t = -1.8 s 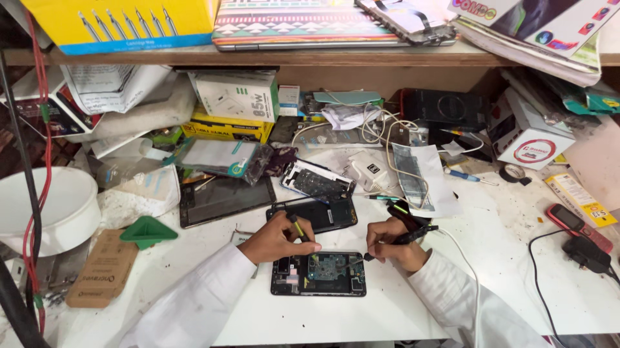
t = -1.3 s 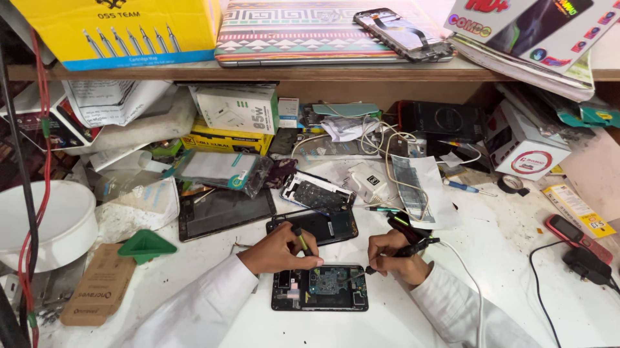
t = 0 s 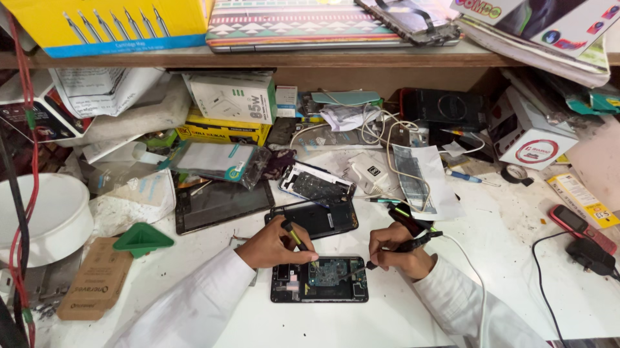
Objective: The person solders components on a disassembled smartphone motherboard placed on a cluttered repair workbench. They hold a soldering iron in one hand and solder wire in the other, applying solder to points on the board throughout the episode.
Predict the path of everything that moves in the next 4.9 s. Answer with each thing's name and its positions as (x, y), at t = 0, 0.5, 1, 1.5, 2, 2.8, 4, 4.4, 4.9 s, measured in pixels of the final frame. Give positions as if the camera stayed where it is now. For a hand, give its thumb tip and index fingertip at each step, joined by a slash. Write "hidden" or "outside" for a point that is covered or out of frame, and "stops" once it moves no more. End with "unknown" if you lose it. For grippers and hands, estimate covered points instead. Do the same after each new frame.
black soldering iron with white cord: (407, 246) (412, 249) (416, 251) (413, 254) (396, 260) (392, 260) stops
right hand: (379, 260)/(380, 263) (384, 264)/(382, 266) (389, 265)/(386, 267) (381, 268)/(381, 269) (364, 270)/(366, 272) (358, 270)/(362, 271) stops

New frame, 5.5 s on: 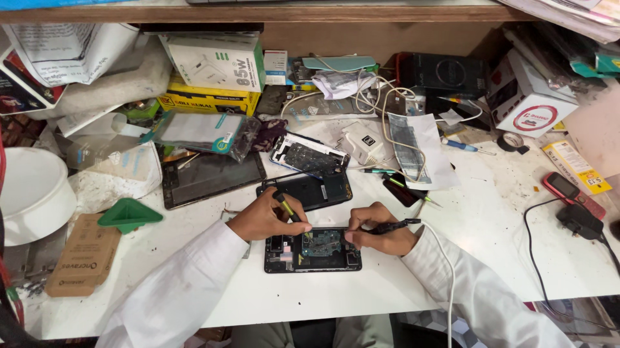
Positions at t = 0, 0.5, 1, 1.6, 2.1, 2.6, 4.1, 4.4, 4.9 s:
black soldering iron with white cord: (383, 228) (387, 225) (390, 225) (392, 224) stops
right hand: (350, 237)/(360, 239) (355, 234)/(365, 237) (356, 235)/(364, 238) (358, 232)/(365, 236) stops

